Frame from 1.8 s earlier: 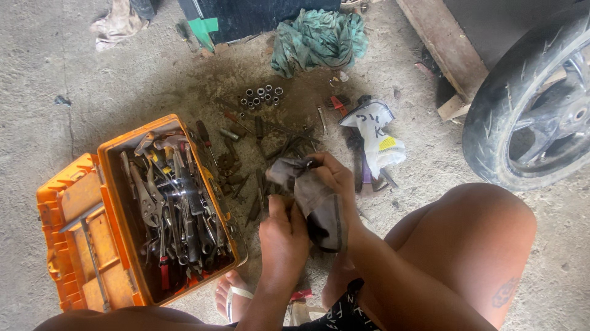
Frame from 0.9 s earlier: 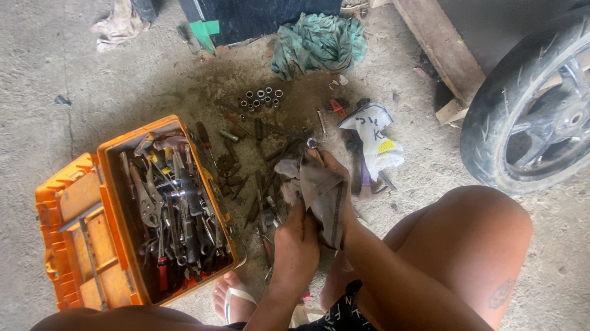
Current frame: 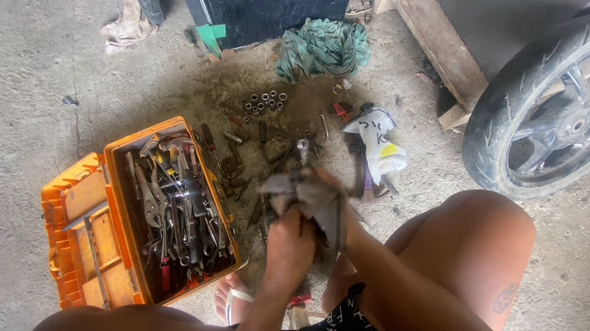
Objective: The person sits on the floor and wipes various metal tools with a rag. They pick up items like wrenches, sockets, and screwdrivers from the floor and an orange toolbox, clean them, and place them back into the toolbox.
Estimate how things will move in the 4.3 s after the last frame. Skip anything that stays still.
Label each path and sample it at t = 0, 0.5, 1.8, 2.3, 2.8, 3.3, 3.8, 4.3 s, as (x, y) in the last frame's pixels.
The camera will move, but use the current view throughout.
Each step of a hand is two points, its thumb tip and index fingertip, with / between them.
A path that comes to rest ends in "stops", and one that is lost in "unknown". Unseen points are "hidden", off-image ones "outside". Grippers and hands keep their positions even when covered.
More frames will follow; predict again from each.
gray-brown rag: (313, 200) (296, 232) (298, 216) (288, 231) (278, 231) (277, 232) (287, 181) (278, 219)
chrome ring-end wrench: (302, 170) (266, 191) (243, 195) (246, 189) (238, 187) (237, 189) (228, 187) (237, 177)
left hand: (303, 219)/(306, 216) (262, 184)/(274, 187) (225, 175)/(234, 177) (239, 182)/(249, 184) (227, 178)/(237, 179) (236, 184)/(246, 187) (210, 178)/(219, 180) (238, 177)/(247, 184)
right hand: (283, 189)/(279, 189) (271, 207)/(267, 215) (291, 186)/(281, 177) (280, 203)/(277, 212) (275, 211)/(273, 219) (276, 207)/(277, 214) (346, 135)/(285, 145) (279, 200)/(273, 195)

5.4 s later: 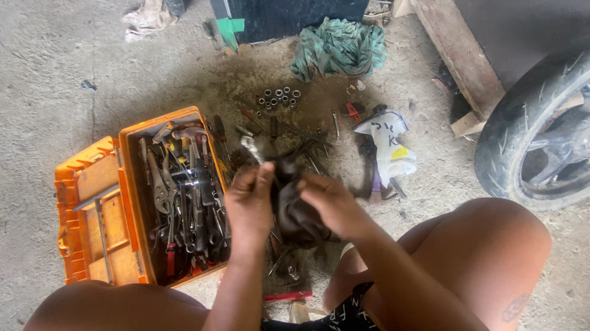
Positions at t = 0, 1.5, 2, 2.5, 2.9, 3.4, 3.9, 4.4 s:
gray-brown rag: (295, 207) (310, 183) (313, 180) (314, 183) (323, 177) (325, 173) (353, 170) (363, 173)
chrome ring-end wrench: (263, 164) (320, 159) (326, 149) (322, 162) (322, 205) (217, 209) hidden hidden
left hand: (266, 163)/(275, 170) (305, 194)/(305, 197) (303, 190)/(314, 195) (316, 204)/(313, 210) (324, 218)/(323, 233) (222, 219)/(223, 226) (233, 210)/(223, 198) (277, 211)/(266, 201)
right hand: (301, 187)/(291, 196) (318, 172)/(310, 171) (326, 159)/(314, 165) (325, 167)/(319, 174) (340, 145)/(330, 154) (348, 140)/(324, 137) (390, 141)/(365, 133) (413, 139)/(362, 133)

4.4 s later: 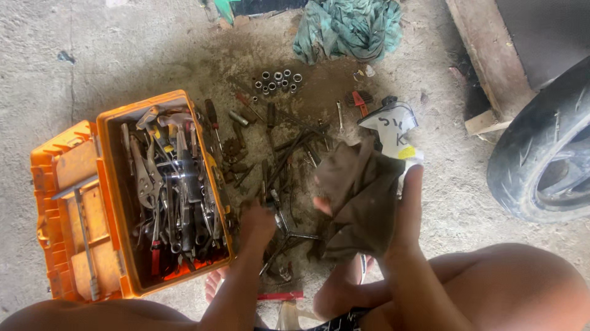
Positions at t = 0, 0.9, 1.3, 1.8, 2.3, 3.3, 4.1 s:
gray-brown rag: (360, 198) (359, 181) (360, 176) (350, 168) (326, 179) (306, 195) (315, 196)
open-end wrench: hidden hidden hidden hidden (278, 184) (275, 209) (290, 216)
left hand: (267, 211)/(256, 198) (246, 191)/(234, 190) (254, 198)/(241, 196) (252, 203)/(247, 207) (266, 202)/(280, 192) (262, 228)/(275, 219) (276, 238)/(286, 228)
right hand: (423, 165)/(363, 146) (403, 156)/(362, 150) (401, 153)/(363, 147) (394, 139)/(352, 133) (323, 173)/(320, 187) (310, 196)/(311, 218) (314, 197)/(310, 189)

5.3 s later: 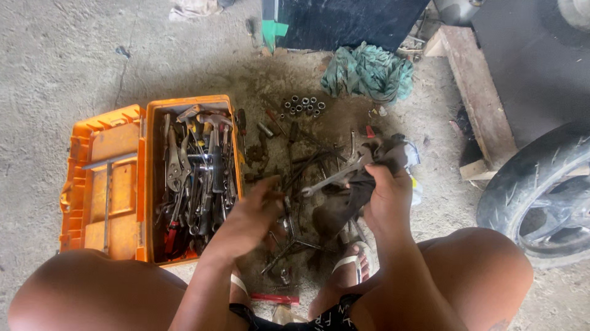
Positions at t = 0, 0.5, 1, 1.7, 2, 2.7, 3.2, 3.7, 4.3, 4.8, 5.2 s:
gray-brown rag: (355, 188) (330, 187) (344, 177) (330, 189) (336, 188) (327, 188) (324, 187) (331, 229) (329, 221) (334, 206) (313, 194)
open-end wrench: (332, 178) (312, 185) (270, 167) (316, 191) (314, 188) (309, 199) (313, 197) (318, 203) (325, 210) (314, 193) hidden
left hand: (281, 206)/(278, 187) (302, 194)/(307, 189) (268, 173)/(280, 168) (311, 200)/(317, 196) (309, 197)/(312, 189) (306, 205)/(303, 194) (318, 202)/(302, 216) (322, 209)/(307, 218) (324, 217)/(311, 229) (311, 203)/(309, 211) (317, 211)/(320, 216)
right hand: (371, 167)/(373, 147) (332, 177)/(330, 158) (351, 165)/(344, 153) (332, 178)/(323, 175) (341, 173)/(333, 168) (327, 190)/(317, 179) (347, 185)/(340, 156) (331, 185)/(328, 193) (327, 176)/(325, 193) (371, 157)/(354, 169) (322, 188)/(319, 183)

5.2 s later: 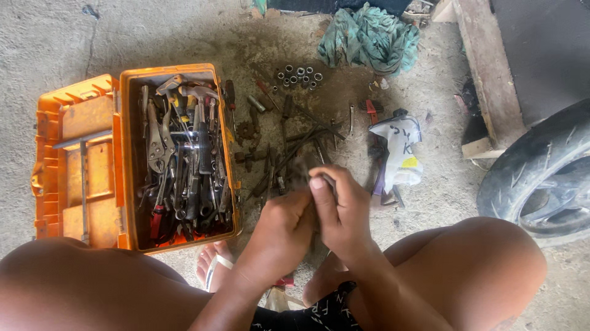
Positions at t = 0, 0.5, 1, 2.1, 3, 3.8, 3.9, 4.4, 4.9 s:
gray-brown rag: (309, 184) (322, 192) (314, 183) (270, 195) (281, 190) (279, 189) (277, 185) (263, 180) (264, 182)
left hand: (313, 204)/(316, 209) (310, 203)/(314, 186) (308, 196)/(317, 185) (302, 198)/(298, 178) (293, 184)/(301, 176) (282, 171)/(289, 157) (274, 161)/(280, 153) (272, 167)/(270, 154) (261, 164)/(264, 153)
right hand: (320, 179)/(317, 172) (340, 150)/(328, 149) (325, 168)/(320, 146) (308, 181)/(298, 173) (305, 190)/(295, 190) (309, 191)/(300, 195) (307, 192)/(298, 195) (297, 197)/(293, 201) (292, 202)/(287, 202)

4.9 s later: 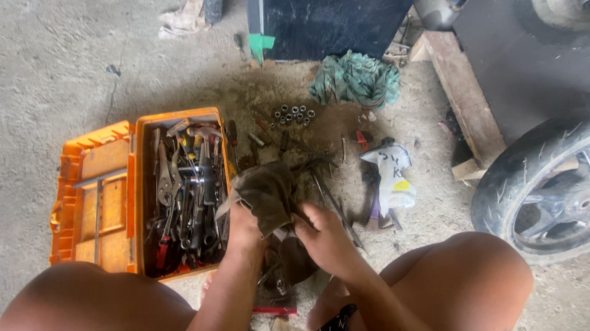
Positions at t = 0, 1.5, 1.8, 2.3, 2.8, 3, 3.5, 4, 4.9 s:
gray-brown rag: (267, 202) (370, 177) (369, 173) (341, 165) (336, 161) (334, 163) (334, 168) (325, 192) (304, 233)
red and gray screwdriver: (233, 141) (233, 141) (233, 141) (233, 141) (249, 142) (259, 147) (303, 147) (321, 168) (294, 182)
left hand: (264, 186)/(267, 175) (280, 195)/(275, 194) (273, 192)/(269, 190) (259, 163)/(248, 156) (263, 161)/(246, 160) (273, 169)/(261, 169) (306, 189)/(308, 174) (300, 203)/(306, 195) (293, 158)/(300, 161)
right hand: (293, 219)/(289, 219) (400, 166)/(387, 162) (394, 165)/(383, 161) (366, 162)/(354, 159) (358, 158)/(351, 157) (356, 159)/(349, 160) (351, 160)/(332, 164) (325, 189)/(324, 170) (307, 210)/(304, 219)

